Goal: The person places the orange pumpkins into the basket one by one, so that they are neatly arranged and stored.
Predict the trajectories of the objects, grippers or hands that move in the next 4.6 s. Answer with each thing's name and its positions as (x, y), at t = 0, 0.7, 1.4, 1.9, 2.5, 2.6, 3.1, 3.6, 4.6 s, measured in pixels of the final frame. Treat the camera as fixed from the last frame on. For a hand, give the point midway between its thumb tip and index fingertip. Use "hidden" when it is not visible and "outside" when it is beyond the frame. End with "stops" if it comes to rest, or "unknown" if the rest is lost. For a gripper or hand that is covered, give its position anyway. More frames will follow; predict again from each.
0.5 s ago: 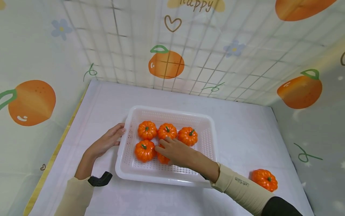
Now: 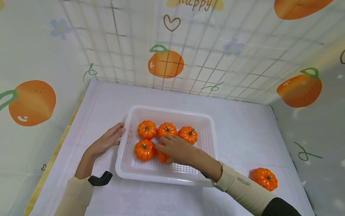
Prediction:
small orange pumpkin: (265, 179) (265, 179) (265, 179) (265, 179) (262, 178) (262, 178) (263, 177) (263, 171) (240, 138)
right hand: (173, 154) (197, 137) (241, 144) (261, 157) (266, 170) (267, 170) (267, 171) (267, 164) (244, 135)

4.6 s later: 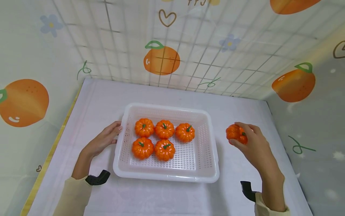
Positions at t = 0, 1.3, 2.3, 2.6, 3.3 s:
small orange pumpkin: (237, 134) (188, 146) (184, 152) stops
right hand: (241, 131) (196, 145) (191, 148) stops

